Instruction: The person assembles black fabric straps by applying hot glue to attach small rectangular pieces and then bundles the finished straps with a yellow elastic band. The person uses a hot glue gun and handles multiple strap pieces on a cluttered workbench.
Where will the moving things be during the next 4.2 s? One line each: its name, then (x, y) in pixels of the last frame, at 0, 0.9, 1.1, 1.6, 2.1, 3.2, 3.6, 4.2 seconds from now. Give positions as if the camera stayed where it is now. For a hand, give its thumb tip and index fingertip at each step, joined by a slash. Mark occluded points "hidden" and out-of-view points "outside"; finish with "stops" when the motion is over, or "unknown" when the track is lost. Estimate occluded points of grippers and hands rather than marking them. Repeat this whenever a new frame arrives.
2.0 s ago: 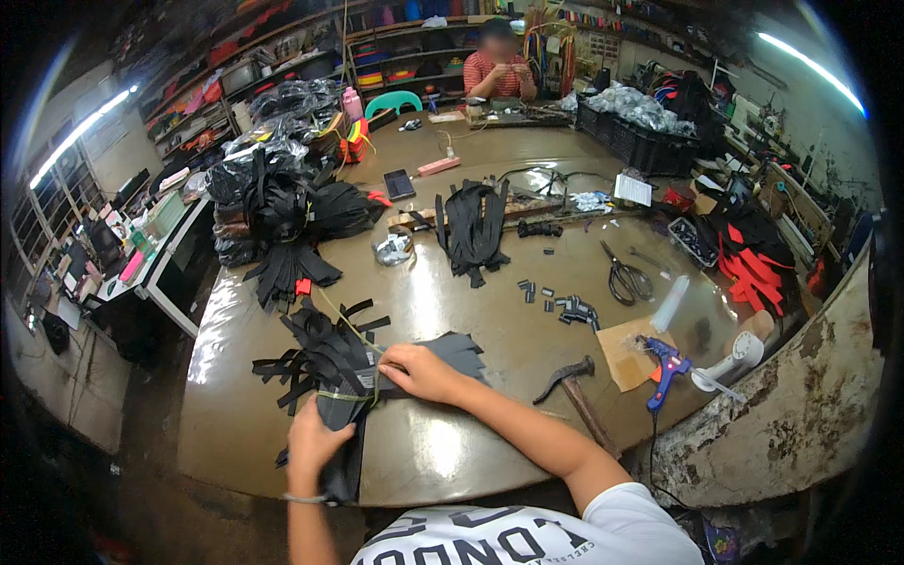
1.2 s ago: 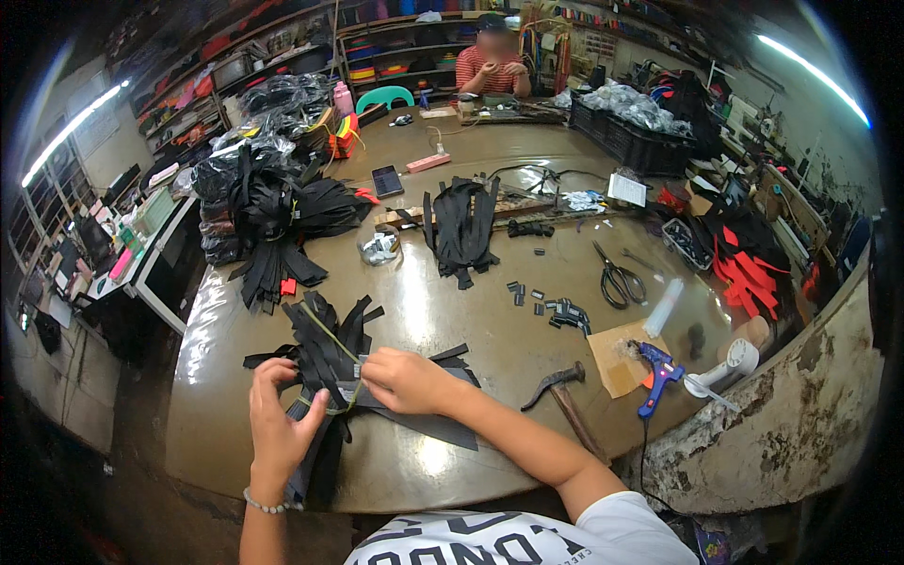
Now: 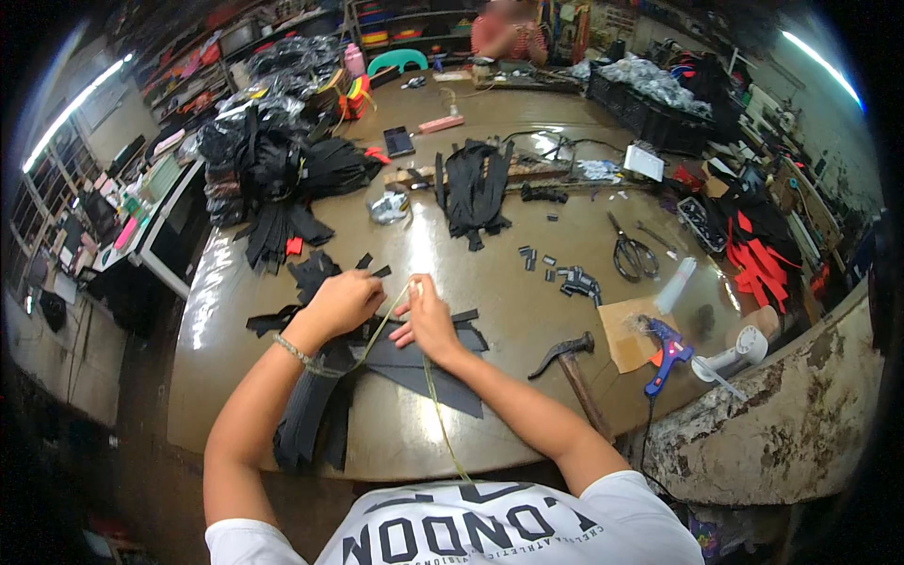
bundle of black and gray straps: (346, 353) (348, 354) (350, 349) (322, 329) (353, 344) (333, 323) (343, 359) (337, 366)
yellow tie band: (400, 299) (424, 316) (441, 314) (378, 381) (386, 338) (344, 321) (373, 352) (380, 359)
left hand: (378, 302)/(372, 298) (381, 358)/(383, 351) (376, 363)/(378, 356) (338, 339)/(340, 332) (377, 336)/(380, 336) (357, 340)/(337, 310) (369, 365)/(369, 344) (372, 376)/(369, 374)
right hand: (402, 291)/(399, 286) (406, 276)/(405, 279) (408, 285)/(406, 288) (365, 368)/(354, 381) (376, 328)/(382, 323) (376, 351)/(372, 351) (379, 357)/(385, 352) (385, 349)/(391, 353)

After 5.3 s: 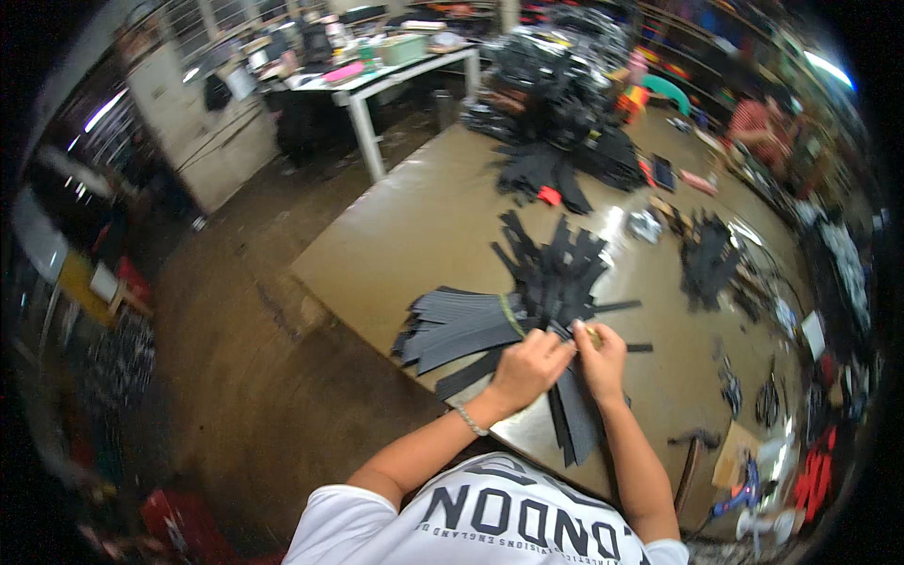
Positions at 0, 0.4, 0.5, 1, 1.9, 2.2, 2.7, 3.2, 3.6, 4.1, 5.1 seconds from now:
yellow tie band: (583, 332) (582, 345) (578, 349) (579, 347) hidden hidden (591, 369) (570, 367) (588, 353) (586, 351) (579, 356)
left hand: (567, 358)/(567, 351) (572, 355)/(570, 358) (574, 357)/(570, 360) (552, 352)/(542, 354) (603, 410)/(588, 398) (601, 410)/(584, 397) (577, 356)/(576, 350) (583, 351)/(577, 342) (582, 366)/(582, 362) (579, 361)/(583, 354) (571, 375)/(579, 365)
right hand: (580, 325)/(579, 328) (579, 366)/(580, 358) (582, 367)/(586, 362) (605, 342)/(610, 351) (605, 357)/(599, 374) (587, 379)/(587, 379) (589, 375)/(591, 378) (567, 376)/(570, 374) (585, 370)/(583, 367) (592, 350)/(585, 351) (585, 380)/(592, 374)

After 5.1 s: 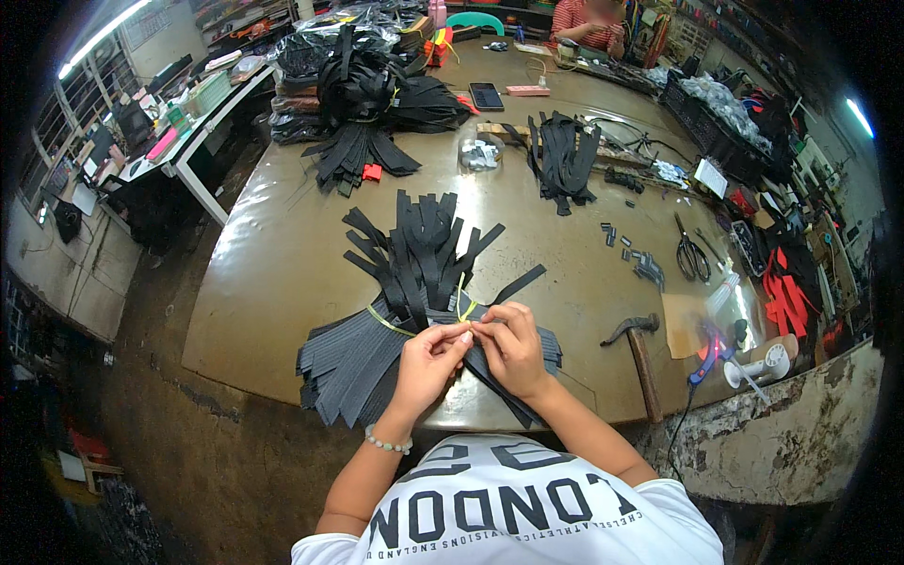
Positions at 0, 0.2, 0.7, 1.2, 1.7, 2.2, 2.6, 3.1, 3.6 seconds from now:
bundle of black and gray straps: (421, 314) (421, 314) (431, 322) (352, 30) (371, 79) stops
yellow tie band: (465, 312) (461, 324) (470, 329) (373, 19) (380, 71) stops
bundle of red straps: (785, 298) (785, 298) (785, 298) (785, 298) (785, 298) (785, 298) (785, 298) (785, 311) (808, 254)
left hand: (463, 336)/(467, 322) (434, 337)/(432, 312) (412, 346)/(387, 263) (347, 64)/(307, 36) (356, 111)/(313, 88) (231, 234)/(217, 222) (223, 259)/(211, 255) (224, 280)/(214, 278) (220, 256)/(206, 246)
right hand: (481, 333)/(483, 325) (496, 322)/(500, 315) (579, 366)/(581, 355) (575, 388)/(578, 382) (563, 396)/(569, 386) (604, 389)/(608, 376) (709, 181)/(746, 157) (758, 270)/(757, 282) (848, 217)/(844, 223)

